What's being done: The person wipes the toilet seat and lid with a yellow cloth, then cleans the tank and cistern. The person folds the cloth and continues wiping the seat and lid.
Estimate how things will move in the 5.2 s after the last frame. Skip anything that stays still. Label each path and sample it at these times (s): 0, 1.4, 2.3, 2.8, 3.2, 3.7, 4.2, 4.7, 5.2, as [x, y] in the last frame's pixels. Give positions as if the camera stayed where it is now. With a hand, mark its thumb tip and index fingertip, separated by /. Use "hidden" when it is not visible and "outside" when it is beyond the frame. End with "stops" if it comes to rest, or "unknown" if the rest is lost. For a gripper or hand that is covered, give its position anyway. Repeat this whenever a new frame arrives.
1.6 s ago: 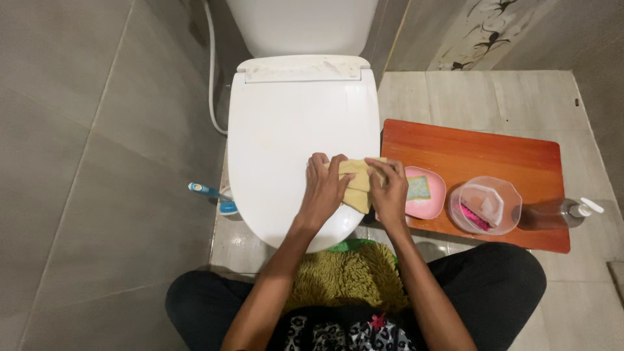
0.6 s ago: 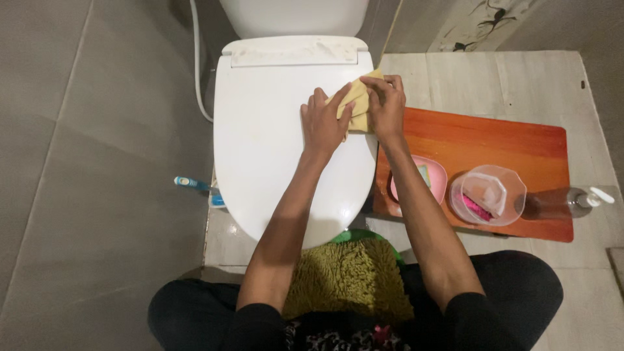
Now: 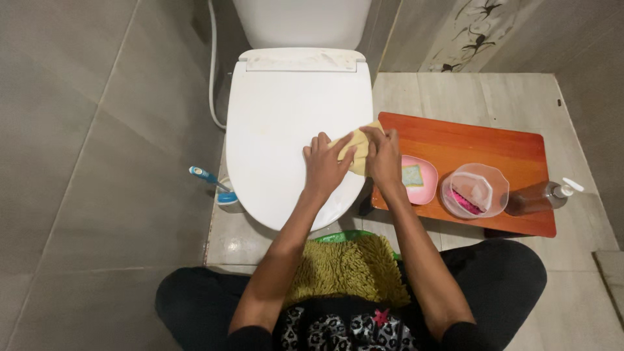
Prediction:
yellow cloth: [356, 148] [351, 151] [342, 143] [339, 148] [350, 153] [340, 190] [341, 206] [326, 201] [274, 182]
left hand: [354, 151]/[352, 135] [346, 162]/[352, 141] [334, 162]/[335, 136] [328, 162]/[336, 134] [337, 168]/[347, 144] [321, 194]/[340, 179] [332, 225]/[341, 203] [325, 220]/[326, 194] [274, 199]/[267, 174]
right hand: [374, 143]/[365, 129] [360, 161]/[356, 141] [362, 165]/[375, 137] [362, 147]/[375, 130] [372, 144]/[377, 124] [359, 143]/[377, 125] [368, 140]/[379, 123] [369, 137]/[380, 121] [357, 143]/[360, 123]

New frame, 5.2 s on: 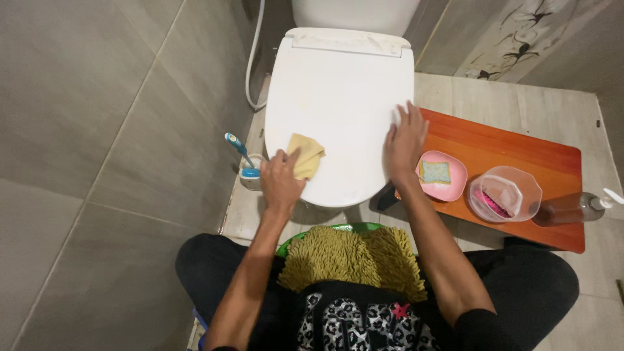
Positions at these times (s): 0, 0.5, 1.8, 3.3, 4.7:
yellow cloth: [304, 157] [303, 163] [319, 134] [285, 93] [314, 170]
left hand: [301, 175]/[299, 148] [293, 170]/[303, 153] [311, 150]/[316, 127] [283, 114]/[275, 85] [318, 197]/[309, 164]
right hand: [393, 128]/[399, 108] [335, 151]/[338, 136] [348, 139]/[347, 121] [350, 115]/[347, 95] [360, 150]/[348, 131]

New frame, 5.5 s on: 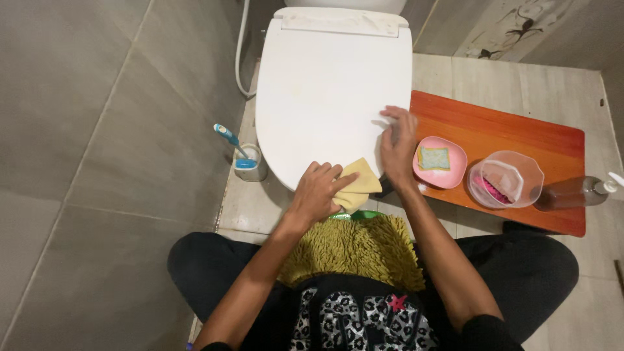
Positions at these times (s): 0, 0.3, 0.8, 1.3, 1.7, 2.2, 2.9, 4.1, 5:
yellow cloth: [356, 185] [367, 165] [393, 111] [393, 138] [354, 170] [283, 134] [284, 76] [309, 153] [317, 150]
left hand: [349, 203]/[358, 174] [361, 179]/[370, 152] [378, 121]/[391, 98] [380, 152]/[392, 128] [344, 186]/[352, 161] [274, 150]/[275, 123] [275, 89]/[283, 66] [300, 160]/[304, 137] [306, 160]/[318, 139]
right hand: [390, 130]/[384, 117] [408, 120]/[405, 105] [420, 114]/[413, 101] [424, 108]/[414, 102] [380, 123]/[374, 110] [336, 143]/[338, 126] [340, 141]/[338, 126] [343, 143]/[340, 129] [353, 139]/[355, 124]

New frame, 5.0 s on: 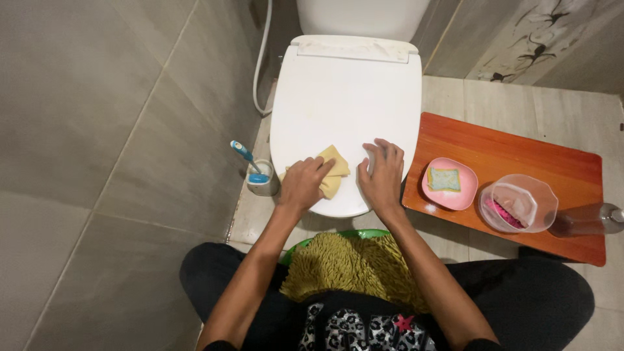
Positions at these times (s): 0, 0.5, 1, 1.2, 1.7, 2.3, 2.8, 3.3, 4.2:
yellow cloth: [330, 172] [293, 115] [282, 62] [301, 63] [325, 94] [338, 153] [348, 188] [369, 165] [399, 79]
left hand: [318, 180]/[330, 161] [293, 132]/[286, 102] [282, 71]/[275, 46] [299, 75]/[301, 47] [324, 113]/[330, 85] [333, 167]/[343, 143] [346, 201]/[356, 179] [357, 173]/[365, 142] [375, 80]/[389, 66]
right hand: [364, 162]/[367, 147] [375, 148]/[378, 132] [380, 140]/[381, 124] [381, 140]/[383, 123] [381, 139]/[384, 124] [380, 145]/[382, 127] [373, 172]/[361, 164] [388, 162]/[383, 148] [408, 89]/[411, 68]

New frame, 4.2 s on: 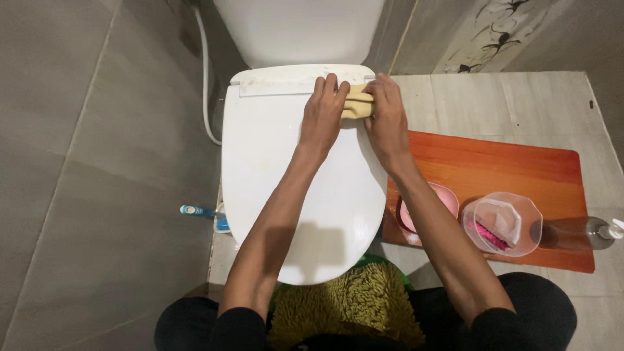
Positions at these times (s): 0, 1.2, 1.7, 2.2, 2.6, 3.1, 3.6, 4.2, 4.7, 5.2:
yellow cloth: [357, 102] [362, 162] [362, 184] [357, 164] [354, 166] [357, 204] [353, 225] [352, 203] [349, 164] [347, 119]
left hand: [331, 106]/[343, 89] [345, 170]/[359, 153] [347, 190]/[357, 175] [331, 168]/[350, 150] [331, 169]/[346, 154] [335, 208]/[350, 194] [342, 245]/[353, 217] [330, 210]/[350, 191] [331, 167]/[346, 151] [333, 122]/[343, 104]
right hand: [369, 113]/[367, 91] [383, 171]/[378, 158] [382, 189]/[382, 178] [372, 173]/[373, 154] [370, 174]/[369, 155] [369, 210]/[375, 199] [380, 238]/[366, 207] [369, 215]/[363, 191] [364, 177]/[359, 152] [363, 131]/[358, 104]

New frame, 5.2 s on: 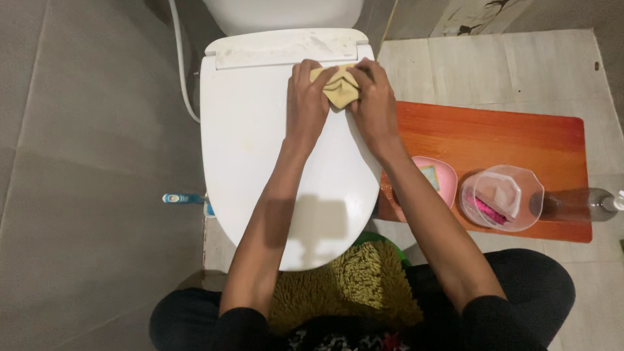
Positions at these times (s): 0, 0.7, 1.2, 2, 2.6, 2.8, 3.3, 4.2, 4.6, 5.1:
yellow cloth: [339, 87] [347, 94] [345, 141] [330, 210] [284, 242] [262, 245] [251, 223] [238, 209] [234, 194] [218, 157]
left hand: [324, 90]/[335, 69] [323, 111]/[340, 87] [323, 153]/[341, 133] [315, 219]/[330, 203] [270, 246]/[281, 235] [245, 248]/[255, 233] [230, 227]/[216, 199] [258, 225]/[239, 198] [242, 201]/[231, 177] [229, 163]/[218, 142]
right hand: [358, 100]/[351, 69] [360, 110]/[355, 81] [363, 154]/[356, 129] [347, 228]/[349, 208] [302, 252]/[300, 235] [274, 250]/[275, 237] [269, 215]/[277, 185] [258, 224]/[242, 206] [248, 198]/[236, 182] [237, 155]/[224, 143]

